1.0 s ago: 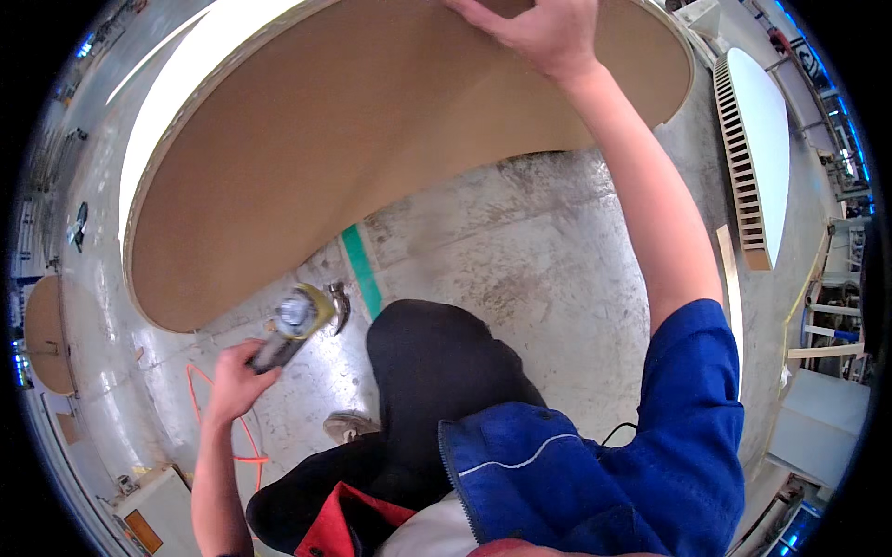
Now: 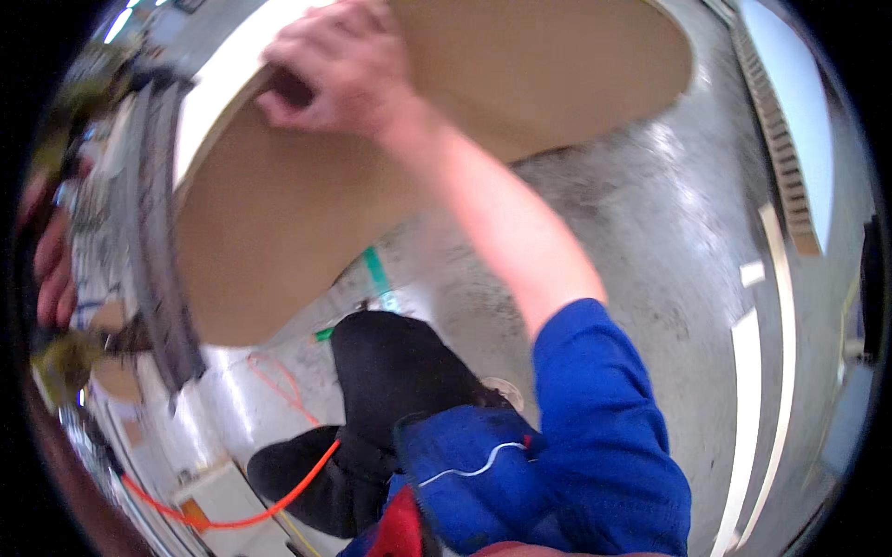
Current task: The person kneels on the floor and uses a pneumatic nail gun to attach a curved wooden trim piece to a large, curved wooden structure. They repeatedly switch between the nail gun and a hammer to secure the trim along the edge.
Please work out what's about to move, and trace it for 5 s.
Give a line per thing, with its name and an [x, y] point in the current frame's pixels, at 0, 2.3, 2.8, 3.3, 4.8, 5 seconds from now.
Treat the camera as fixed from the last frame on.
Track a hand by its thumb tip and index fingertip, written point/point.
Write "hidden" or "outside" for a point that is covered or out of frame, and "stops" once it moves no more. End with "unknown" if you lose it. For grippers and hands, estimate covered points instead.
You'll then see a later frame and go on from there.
yellow pneumatic nail gun with orange hose: hidden hidden [137, 340] [136, 340] [134, 369] [138, 368]
right hand: [268, 95]/[272, 55] [292, 49]/[277, 41] [293, 54]/[282, 37] unknown

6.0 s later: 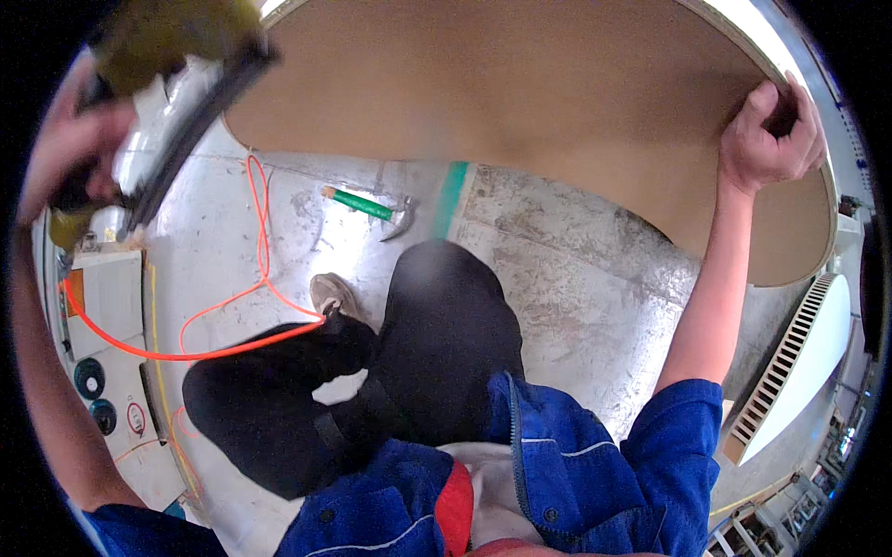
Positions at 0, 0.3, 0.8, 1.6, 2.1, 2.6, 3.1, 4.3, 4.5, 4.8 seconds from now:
yellow pneumatic nail gun with orange hose: [151, 91] [321, 229] [335, 242] [352, 236] stops
claw hammer with green handle: [369, 207] [369, 207] [369, 207] [438, 225] outside hidden hidden outside outside outside
left hand: [158, 106]/[166, 93] [314, 249]/[316, 230] [346, 264]/[334, 235] [436, 238]/[444, 215] unknown
right hand: [776, 84]/[794, 83] [798, 101]/[816, 100] [813, 123]/[831, 119] [809, 117]/[823, 114] [782, 99]/[803, 95] unknown

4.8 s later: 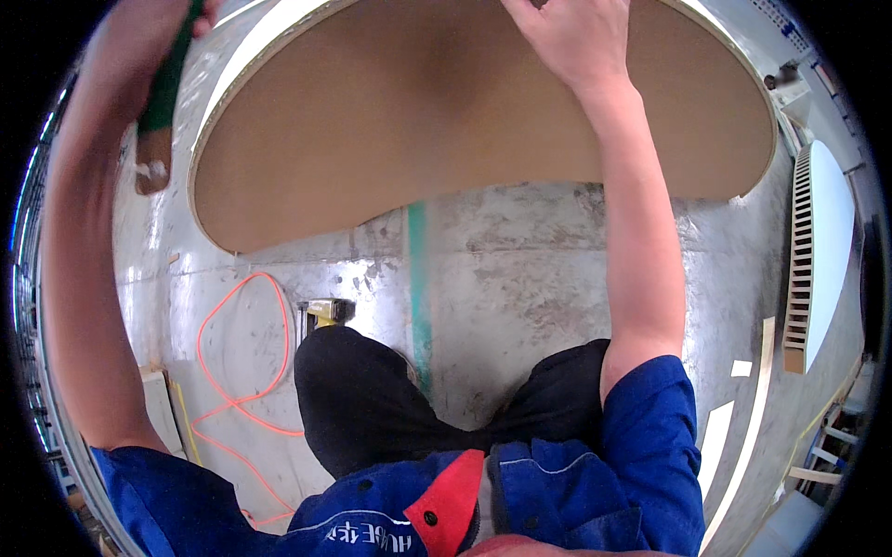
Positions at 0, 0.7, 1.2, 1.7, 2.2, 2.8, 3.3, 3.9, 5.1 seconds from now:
yellow pneumatic nail gun with orange hose: [323, 315] [323, 315] [323, 315] [323, 315] [320, 327] [233, 4] outside outside [195, 105]
claw hammer with green handle: [170, 77] [302, 24] [333, 253] [415, 304] [418, 314] stops
left hand: outside [319, 34]/outside [368, 266]/[367, 227] [430, 319]/[425, 318] [335, 350]/[315, 327] unknown
right hand: outside outside [460, 2]/outside [421, 205]/[414, 194] [427, 218]/[427, 208] [307, 12]/[248, 69] outside outside/[277, 17] [223, 135]/[229, 166]

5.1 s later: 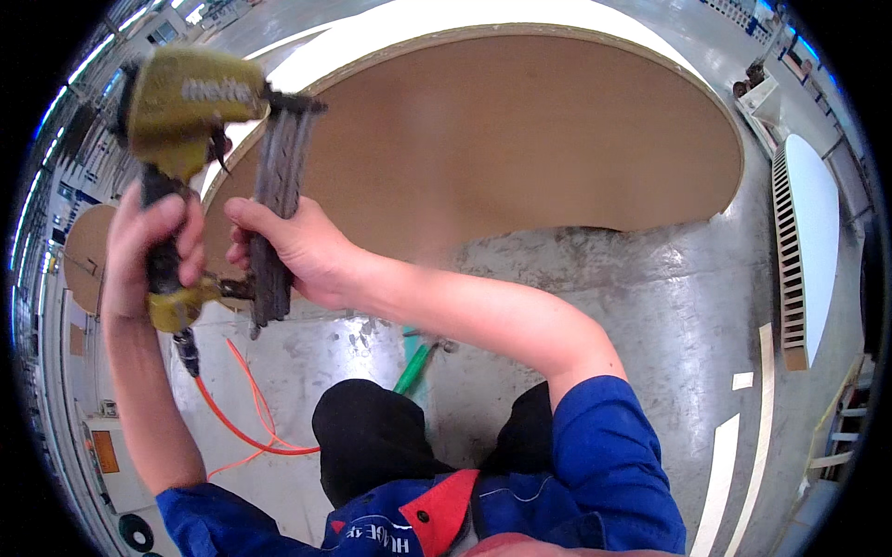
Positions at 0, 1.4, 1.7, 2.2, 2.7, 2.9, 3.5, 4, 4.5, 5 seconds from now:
yellow pneumatic nail gun with orange hose: [212, 174] [546, 352] [553, 353] [549, 346] [557, 345] [539, 343] [537, 341] [533, 342] [539, 344] [532, 342]
claw hammer with green handle: [415, 365] [312, 179] outside outside [420, 37] outside [298, 26] [206, 117] [247, 27] [236, 57]
left hand: [173, 193]/[191, 187] [321, 234]/[316, 174] [327, 42]/outside outside [389, 12]/outside outside [293, 47]/outside outside [259, 48]/outside [242, 72]/[254, 3]
right hand: [235, 201]/[241, 228] [533, 350]/[533, 354] [529, 354]/[524, 360] [528, 355]/[526, 362] [529, 358]/[528, 362] [526, 355]/[524, 361] [532, 357]/[530, 362] stops

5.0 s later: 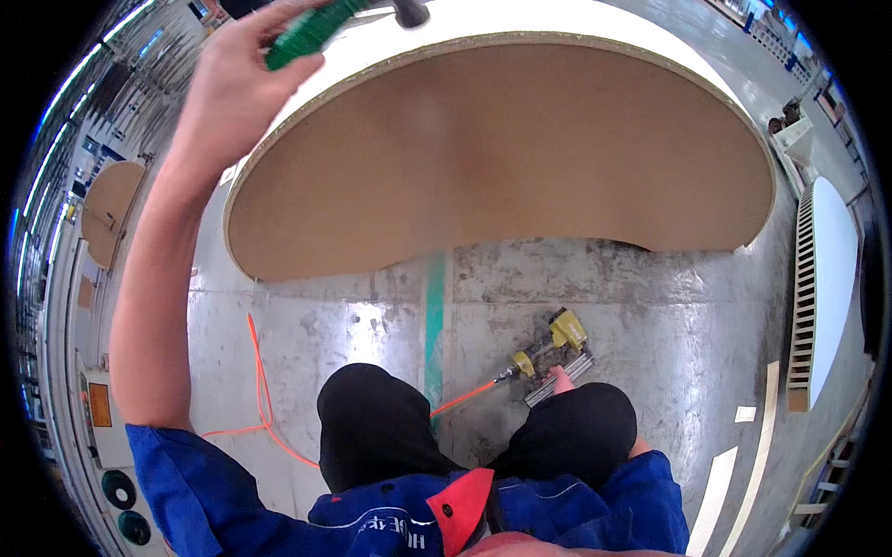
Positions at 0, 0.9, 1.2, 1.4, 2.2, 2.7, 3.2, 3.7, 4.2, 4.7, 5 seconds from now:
yellow pneumatic nail gun with orange hose: [555, 352] [554, 353] [553, 354] [548, 355] [552, 356] [555, 356] [550, 357] [555, 356] [561, 348] [265, 191] [187, 143]
claw hammer with green handle: [314, 31] [246, 43] [311, 37] [302, 55] [152, 128] [225, 96] [209, 91] [249, 117] [386, 371] [381, 356] [381, 356]
left hand: [310, 48]/outside [277, 59]/[277, 5] [315, 48]/outside [321, 45]/outside [187, 90]/[180, 64] [248, 100]/[247, 53] [253, 78]/[253, 11] [266, 149]/[263, 87] [391, 364]/[383, 350] [229, 214]/[251, 243] [146, 107]/[181, 109]
right hand: [548, 367]/[545, 372] [550, 369]/[547, 373] [552, 368]/[548, 373] [545, 368]/[542, 372] [551, 370]/[548, 375] [550, 369]/[548, 374] [548, 371]/[548, 376] [553, 372]/[553, 376] [569, 357]/[570, 362] [313, 191]/[319, 199] [244, 119]/[225, 158]

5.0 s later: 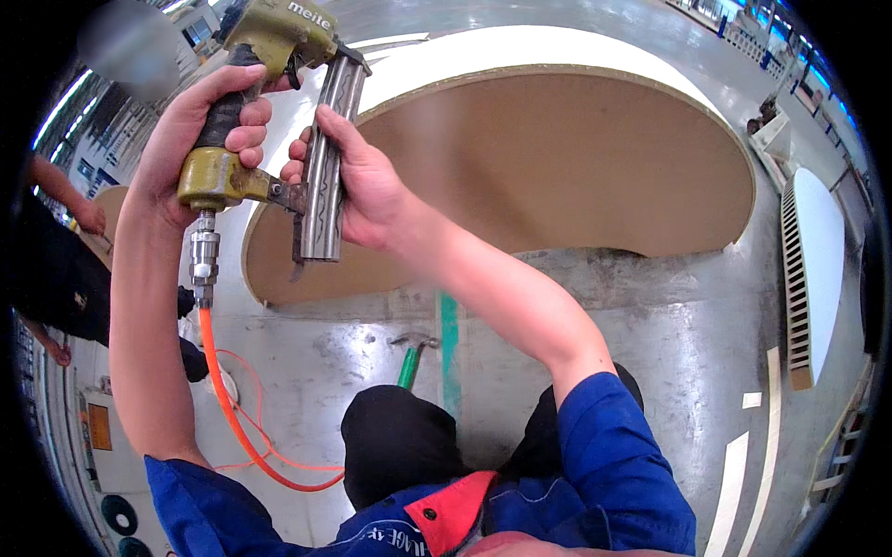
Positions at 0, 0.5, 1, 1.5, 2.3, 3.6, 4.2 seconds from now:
yellow pneumatic nail gun with orange hose: [279, 118] [311, 119] [315, 113] [307, 110] [356, 87] [360, 242] [550, 340]
left hand: [254, 70]/[279, 86] [314, 63]/[330, 86] [317, 62]/[331, 86] [310, 57]/[328, 78] [363, 32]/[372, 58] [374, 290]/[375, 261] [419, 369]/[409, 360]
right hand: [330, 109]/[307, 142] [363, 113]/[341, 143] [364, 115]/[341, 144] [360, 110]/[335, 140] [404, 93]/[379, 123] [392, 246]/[405, 253] [565, 347]/[569, 354]

